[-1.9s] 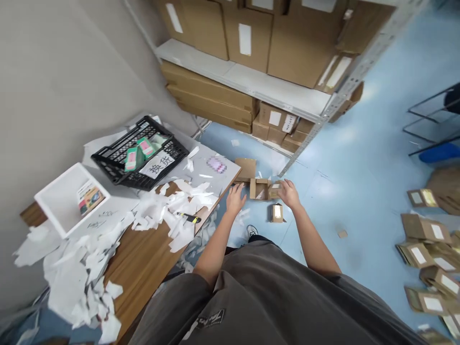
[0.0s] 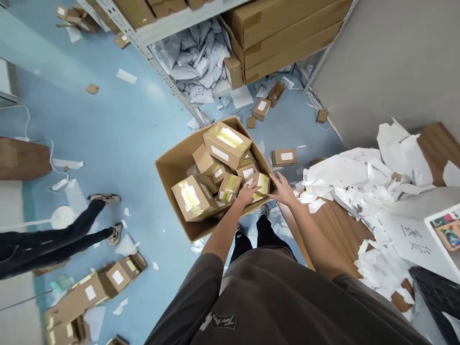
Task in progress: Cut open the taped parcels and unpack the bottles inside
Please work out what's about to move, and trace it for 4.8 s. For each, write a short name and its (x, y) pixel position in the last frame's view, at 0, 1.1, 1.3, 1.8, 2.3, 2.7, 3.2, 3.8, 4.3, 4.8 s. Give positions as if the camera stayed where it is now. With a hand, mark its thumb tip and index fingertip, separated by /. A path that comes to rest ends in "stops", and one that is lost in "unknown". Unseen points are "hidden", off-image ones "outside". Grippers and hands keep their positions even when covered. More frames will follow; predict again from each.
small parcel with yellow tape: (260, 185) (245, 194) (249, 194) (312, 229) (345, 269) (344, 269) (348, 264) (346, 259) (351, 262) (353, 263)
left hand: (254, 200)/(260, 188) (239, 209)/(238, 191) (241, 210)/(243, 192) (289, 238)/(311, 230) (327, 276)/(354, 275) (317, 267)/(335, 261) (333, 264)/(349, 252) (318, 263)/(345, 261) (338, 264)/(353, 261) (349, 265)/(362, 252)
right hand: (267, 195)/(268, 175) (251, 211)/(244, 184) (253, 214)/(248, 184) (301, 249)/(328, 229) (333, 287)/(367, 275) (333, 291)/(365, 285) (340, 281)/(364, 265) (337, 274)/(362, 271) (347, 279)/(352, 267) (355, 277)/(370, 267)

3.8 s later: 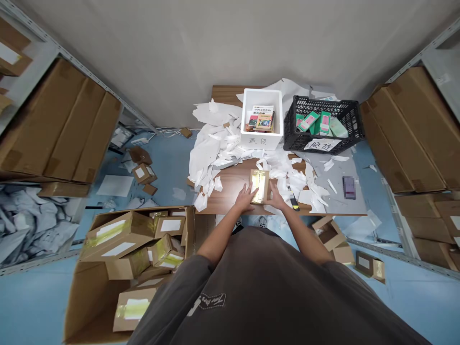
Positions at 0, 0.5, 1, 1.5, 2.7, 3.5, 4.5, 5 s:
small parcel with yellow tape: (259, 187) (259, 186) (259, 186) (258, 187) (263, 187) (248, 189) (251, 186) (254, 187)
black and yellow utility knife: (294, 202) (294, 202) (294, 202) (294, 202) (294, 202) hidden (302, 193) (263, 176)
left hand: (253, 209)/(258, 189) (253, 197)/(256, 185) (254, 191)/(251, 177) (255, 181)/(248, 169) (258, 205)/(258, 188) (240, 200)/(245, 178) (249, 200)/(246, 176) (252, 197)/(247, 174)
right hand: (261, 201)/(269, 181) (266, 196)/(263, 187) (265, 191)/(264, 177) (266, 175)/(268, 166) (269, 201)/(265, 186) (269, 192)/(269, 178) (297, 198)/(303, 193) (263, 181)/(263, 171)

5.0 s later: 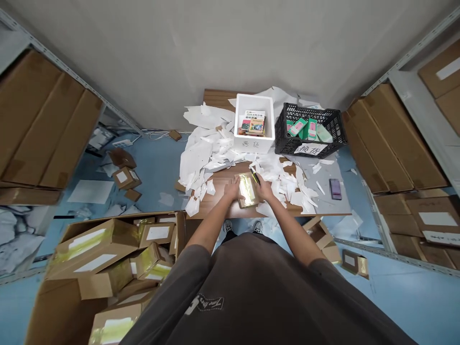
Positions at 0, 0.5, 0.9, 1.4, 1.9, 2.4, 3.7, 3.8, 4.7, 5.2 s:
black and yellow utility knife: (256, 178) (243, 181) (244, 183) (248, 196) (265, 206) (265, 182) (276, 200) (276, 200) (279, 199) (258, 177)
left hand: (246, 200)/(241, 176) (242, 200)/(241, 178) (241, 200)/(242, 177) (240, 200)/(242, 179) (240, 200)/(241, 179) (252, 205)/(257, 193) (251, 197)/(250, 183) (250, 197)/(247, 181) (251, 193)/(247, 184) (244, 206)/(236, 193)
right hand: (257, 183)/(256, 174) (247, 189)/(246, 179) (247, 191)/(246, 180) (247, 207)/(249, 196) (264, 210)/(267, 199) (258, 192)/(266, 182) (275, 201)/(275, 206) (277, 199)/(274, 204) (273, 202)/(276, 198) (250, 180)/(259, 178)

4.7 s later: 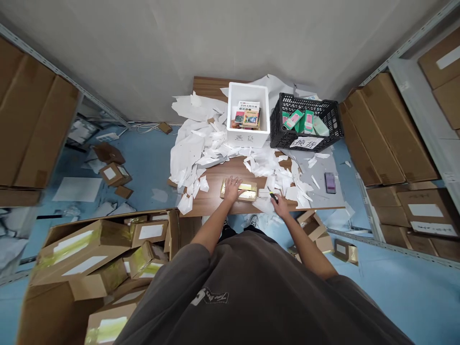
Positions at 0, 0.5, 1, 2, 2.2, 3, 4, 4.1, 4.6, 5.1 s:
black and yellow utility knife: (274, 196) (253, 174) (260, 196) (255, 197) (253, 198) hidden (263, 201) (257, 201) (253, 201) (275, 196)
left hand: (245, 190)/(242, 181) (239, 203)/(231, 191) (238, 196)/(244, 197) (239, 207)/(238, 188) (239, 208)/(238, 190) (237, 209)/(238, 191) (241, 200)/(237, 183) (241, 198)/(236, 181) (240, 195)/(237, 184) (241, 194)/(238, 185)
right hand: (268, 198)/(271, 195) (245, 177)/(254, 175) (252, 198)/(259, 195) (255, 198)/(255, 198) (253, 199)/(255, 201) unknown

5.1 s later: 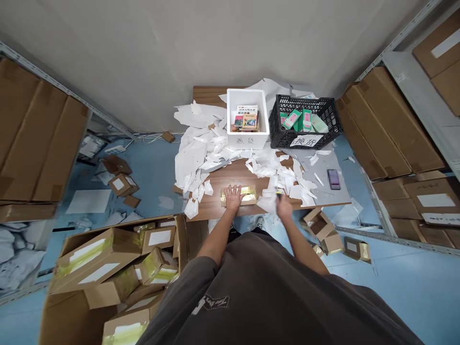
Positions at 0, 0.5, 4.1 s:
small parcel with yellow tape: (239, 196) (239, 195) (241, 184)
black and yellow utility knife: (278, 195) (260, 203) (260, 198)
left hand: (245, 195)/(241, 186) (244, 194)/(241, 186) (238, 196)/(230, 189)
right hand: (276, 200)/(279, 197) (260, 206)/(261, 202) (256, 195)/(250, 188)

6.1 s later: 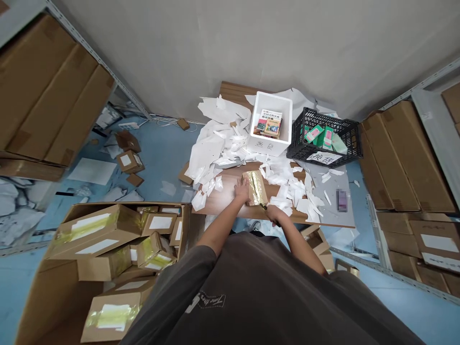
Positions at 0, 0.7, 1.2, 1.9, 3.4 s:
black and yellow utility knife: (266, 207) (271, 189) (272, 206) (276, 208) (271, 210)
left hand: (250, 203)/(250, 179) (256, 205)/(260, 198) (255, 209)/(259, 200) (254, 210)/(258, 200) (257, 197)/(258, 186)
right hand: (260, 211)/(264, 211) (263, 195)/(269, 192) (272, 206)/(272, 208) (272, 207)/(274, 211) (269, 212)/(268, 209)

